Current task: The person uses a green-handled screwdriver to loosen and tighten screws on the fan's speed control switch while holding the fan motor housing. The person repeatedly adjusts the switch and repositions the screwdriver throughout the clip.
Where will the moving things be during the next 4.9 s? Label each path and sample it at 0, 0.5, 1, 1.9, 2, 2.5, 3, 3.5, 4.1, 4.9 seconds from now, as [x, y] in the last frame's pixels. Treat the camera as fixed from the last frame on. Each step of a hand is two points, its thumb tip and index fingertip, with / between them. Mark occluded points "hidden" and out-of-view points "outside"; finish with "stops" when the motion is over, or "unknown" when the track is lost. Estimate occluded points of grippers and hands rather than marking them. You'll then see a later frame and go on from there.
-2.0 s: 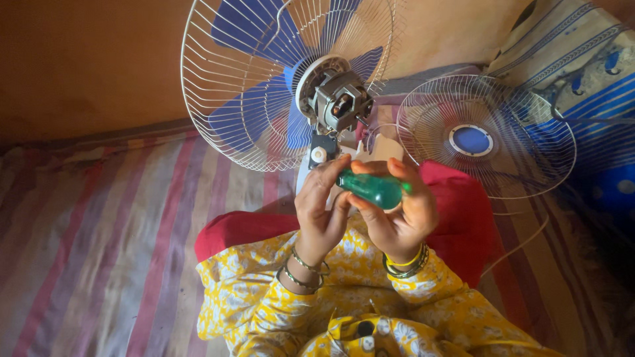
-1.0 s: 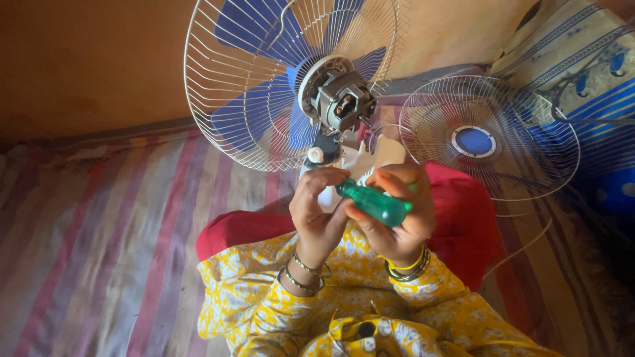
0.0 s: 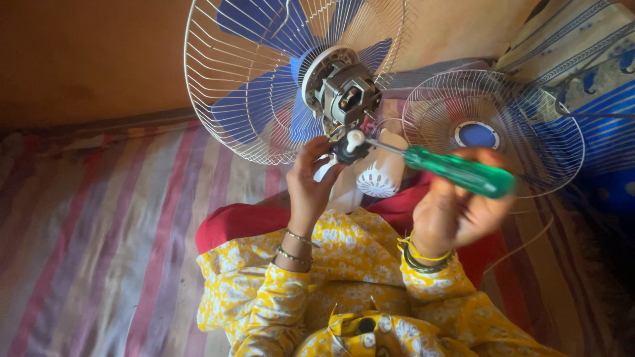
green-handled screwdriver: [432, 164] [442, 180] [438, 179] [437, 175] [434, 167] [433, 163] [424, 157] [423, 154] [420, 157] [368, 159]
black fan switch unit with white knob: [351, 147] [375, 145] [375, 144] [376, 145] [376, 146] [376, 144] [374, 145] [371, 144] [370, 144] hidden
left hand: [345, 165]/[326, 136] [355, 163]/[353, 156] [356, 162]/[355, 153] [356, 161]/[357, 152] [357, 160]/[357, 151] [354, 161]/[358, 152] [351, 162]/[355, 151] [348, 162]/[353, 151] [347, 162]/[350, 149] [353, 169]/[353, 146]
right hand: [447, 175]/[494, 160] [453, 193]/[502, 176] [444, 188]/[495, 165] [443, 184]/[503, 158] [444, 178]/[528, 157] [428, 162]/[493, 156] [411, 163]/[474, 142] [431, 157]/[466, 138] [413, 160]/[463, 142] [380, 171]/[393, 146]

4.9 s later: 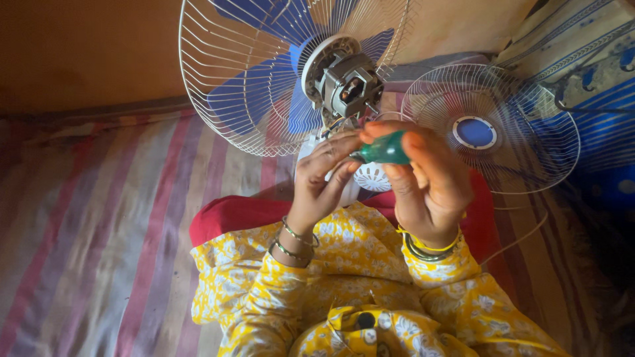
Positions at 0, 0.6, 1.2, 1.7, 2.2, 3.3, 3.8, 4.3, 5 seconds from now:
green-handled screwdriver: [377, 151] [335, 136] [344, 145] [371, 146] [390, 151] [402, 147] [414, 165] stops
left hand: [358, 163]/[359, 140] [341, 154]/[330, 135] [362, 164]/[354, 132] [401, 165]/[363, 125] [401, 167]/[393, 132] [410, 173]/[412, 122] [418, 181]/[427, 137] [425, 181]/[434, 140] [424, 182]/[429, 138]
right hand: [388, 163]/[404, 137] [330, 158]/[334, 107] [372, 152]/[369, 128] [374, 156]/[375, 128] [379, 164]/[386, 136] [388, 156]/[393, 149] [390, 161]/[400, 151] stops

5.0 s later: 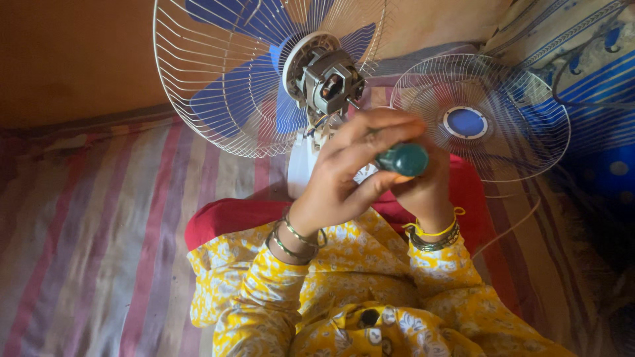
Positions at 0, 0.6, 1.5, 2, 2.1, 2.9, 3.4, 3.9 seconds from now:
green-handled screwdriver: [399, 160] [393, 151] [404, 184] [397, 179] [397, 176] [388, 172] [399, 163] [394, 174]
left hand: [408, 179]/[410, 134] [403, 172]/[401, 133] [405, 200]/[412, 163] [392, 199]/[403, 158] [395, 194]/[403, 162] [394, 190]/[387, 151] [398, 183]/[405, 147] [395, 198]/[399, 153]
right hand: [377, 158]/[384, 147] [373, 155]/[378, 147] [375, 183]/[384, 167] [377, 177]/[383, 158] [374, 172]/[382, 158] [363, 178]/[378, 158] [384, 164]/[392, 153] [370, 175]/[384, 156]

